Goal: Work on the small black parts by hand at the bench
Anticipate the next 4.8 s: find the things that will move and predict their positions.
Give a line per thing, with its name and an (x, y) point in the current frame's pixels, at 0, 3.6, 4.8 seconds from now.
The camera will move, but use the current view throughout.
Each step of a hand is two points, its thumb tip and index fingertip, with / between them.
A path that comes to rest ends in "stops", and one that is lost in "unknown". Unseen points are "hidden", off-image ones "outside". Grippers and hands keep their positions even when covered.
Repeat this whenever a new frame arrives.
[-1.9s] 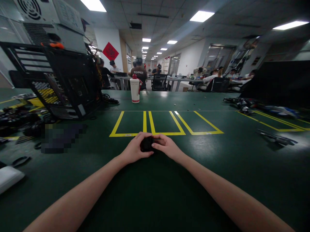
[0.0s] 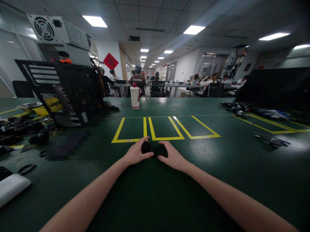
round black lens-like housing: (146, 148) (97, 181) (149, 149)
small black ring part: (162, 151) (184, 187) hidden
left hand: (151, 152)/(149, 137) (111, 177)/(115, 161) (151, 157)/(154, 139)
right hand: (159, 156)/(159, 143) (180, 190)/(172, 182) (155, 149)/(153, 144)

